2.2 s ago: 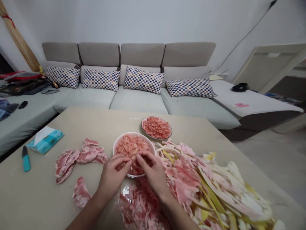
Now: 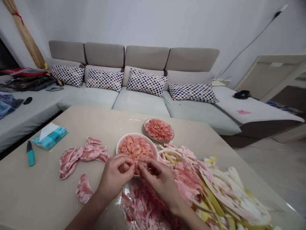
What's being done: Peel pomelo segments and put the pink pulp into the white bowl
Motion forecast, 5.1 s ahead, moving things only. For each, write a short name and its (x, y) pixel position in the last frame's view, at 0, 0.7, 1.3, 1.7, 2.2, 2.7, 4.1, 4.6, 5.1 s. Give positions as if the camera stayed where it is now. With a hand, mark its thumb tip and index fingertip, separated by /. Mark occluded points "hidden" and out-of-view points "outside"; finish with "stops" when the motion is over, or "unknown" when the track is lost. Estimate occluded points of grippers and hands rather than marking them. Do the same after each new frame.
pink pomelo segment: (136, 165) (137, 166) (133, 164) (136, 170) (132, 167) (146, 155) (159, 184) (143, 178) (143, 184)
left hand: (131, 165)/(136, 167) (133, 167)/(138, 169) (133, 159)/(135, 162) (137, 163)/(138, 166) (133, 156)/(133, 160) (127, 152)/(127, 155) (139, 178)/(144, 178) (148, 181)/(146, 170) (140, 185)/(145, 180)
right hand: (140, 166)/(137, 162) (139, 167)/(134, 165) (145, 163)/(139, 155) (142, 172)/(136, 168) (138, 166)/(135, 166) (148, 159)/(141, 155) (165, 187)/(162, 181) (150, 181)/(147, 178) (147, 187)/(142, 182)

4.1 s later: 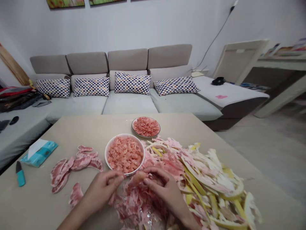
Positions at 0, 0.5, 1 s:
pink pomelo segment: (139, 177) (123, 175) (124, 180)
left hand: (122, 175)/(128, 175) (126, 176)/(128, 167) (122, 182)/(126, 176)
right hand: (143, 179)/(142, 174) (129, 176)/(128, 174) (127, 182)/(124, 179)

